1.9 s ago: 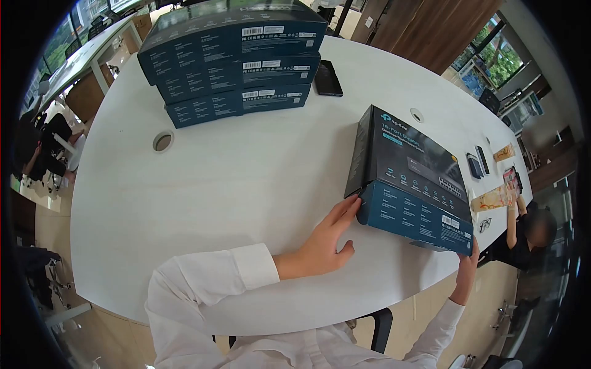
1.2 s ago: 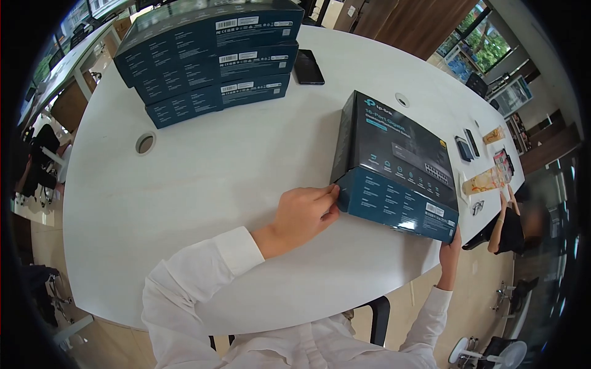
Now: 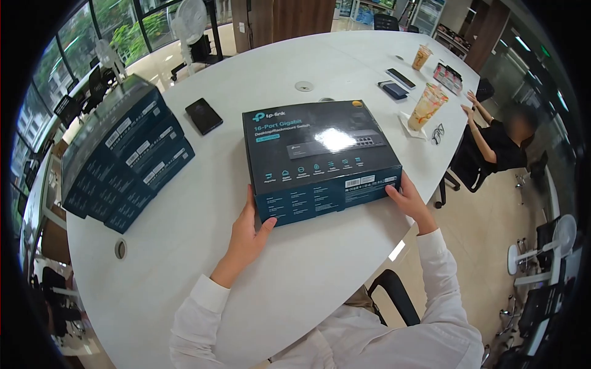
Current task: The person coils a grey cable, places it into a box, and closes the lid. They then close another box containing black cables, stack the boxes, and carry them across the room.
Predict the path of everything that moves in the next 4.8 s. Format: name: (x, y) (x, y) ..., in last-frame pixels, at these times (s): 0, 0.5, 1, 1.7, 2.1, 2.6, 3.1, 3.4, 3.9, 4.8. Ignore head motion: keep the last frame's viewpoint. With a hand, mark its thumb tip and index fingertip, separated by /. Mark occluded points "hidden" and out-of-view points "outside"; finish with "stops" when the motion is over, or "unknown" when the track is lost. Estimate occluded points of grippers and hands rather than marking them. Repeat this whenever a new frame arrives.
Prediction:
dark teal TP-Link switch box: (321, 161) (344, 170) (336, 139) (325, 130) (349, 149) (352, 208) (276, 264) (99, 200) (80, 122) (102, 365)
dark teal TP-Link switch box: (109, 140) (109, 140) (109, 140) (109, 140) (109, 140) (109, 140) (109, 140) (112, 145) (118, 152) hidden
left hand: (274, 218)/(249, 185) (229, 175)/(223, 141) (223, 128)/(225, 110) (234, 124)/(229, 98) (277, 188)/(217, 109) (254, 250)/(269, 241) (229, 342)/(251, 367) (101, 292)/(62, 308) (55, 210)/(50, 197) unknown
right hand: (387, 186)/(388, 166) (449, 162)/(448, 138) (382, 154)/(378, 126) (364, 154)/(361, 118) (376, 177)/(367, 156) (390, 242)/(407, 215) (429, 245)/(394, 222) (293, 155)/(274, 114) (150, 67)/(150, 69) (86, 238)/(85, 254)

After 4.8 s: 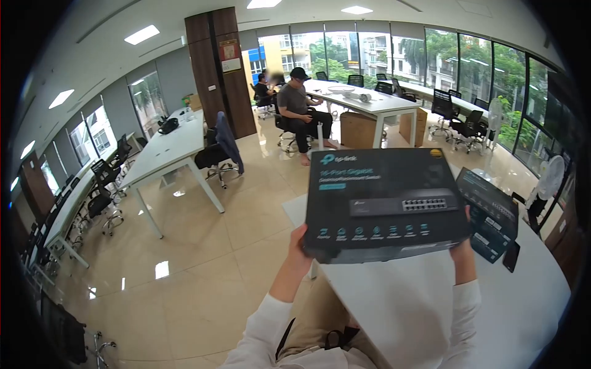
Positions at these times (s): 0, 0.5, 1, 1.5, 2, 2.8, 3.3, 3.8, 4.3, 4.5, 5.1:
dark teal TP-Link switch box: (383, 203) (292, 222) (217, 210) (146, 196) (133, 170) (115, 161) (125, 163) stops
left hand: (299, 224)/(318, 218) (217, 262)/(234, 252) (166, 255)/(181, 243) (99, 243)/(116, 240) (100, 205)/(112, 206) (96, 173)/(103, 180) (117, 172)/(119, 175) (121, 175)/(123, 177) (135, 189)/(141, 181) (144, 208)/(151, 206) (201, 221)/(207, 220)
right hand: (468, 209)/(449, 203) (371, 211)/(352, 213) (283, 199)/(272, 214) (210, 178)/(203, 192) (175, 154)/(171, 164) (133, 159)/(136, 165) (138, 159)/(142, 162) (140, 164)/(146, 159) (115, 275)/(119, 282) (116, 282)/(118, 286) (156, 288)/(160, 292)

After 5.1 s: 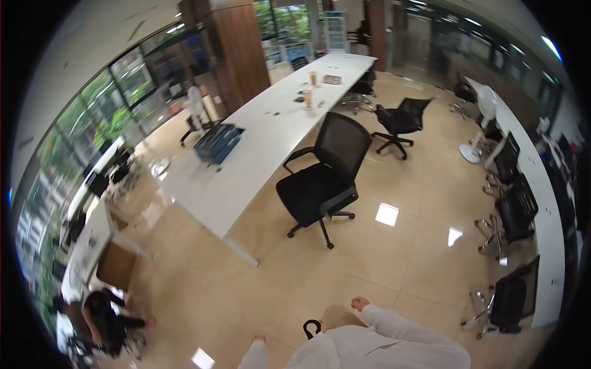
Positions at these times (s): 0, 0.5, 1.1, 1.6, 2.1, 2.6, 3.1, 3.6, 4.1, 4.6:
dark teal TP-Link switch box: (218, 140) (218, 140) (218, 140) (218, 140) (218, 138) (249, 179) (245, 272) (257, 341) outside outside
dark teal TP-Link switch box: (222, 153) (222, 153) (222, 153) (222, 153) (225, 148) hidden hidden hidden hidden outside
left hand: (266, 328)/(261, 329) (268, 228)/(265, 222) (222, 190)/(222, 187) (194, 157)/(200, 165) (203, 142)/(208, 146) (230, 186)/(230, 193) (263, 286)/(262, 300) (285, 364)/(285, 368) outside outside
right hand: (353, 305)/(352, 304) (338, 256)/(340, 257) (270, 183)/(270, 176) (244, 135)/(246, 134) (234, 123)/(232, 129) (260, 155)/(261, 164) (218, 242)/(225, 250) (228, 315)/(236, 317) outside outside

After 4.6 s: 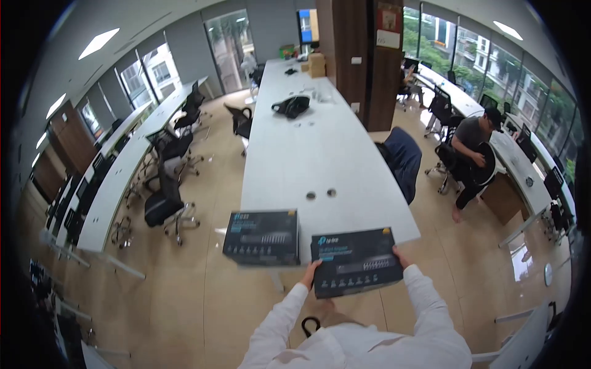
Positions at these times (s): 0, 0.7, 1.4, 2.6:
dark teal TP-Link switch box: (356, 261) (344, 234) (347, 226) (347, 226)
left hand: (321, 260)/(323, 259) (311, 231)/(305, 229) (426, 225)/(418, 219) (427, 141)/(425, 142)
right hand: (394, 245)/(387, 247) (374, 222)/(370, 225) (445, 226)/(441, 229) (449, 151)/(448, 152)

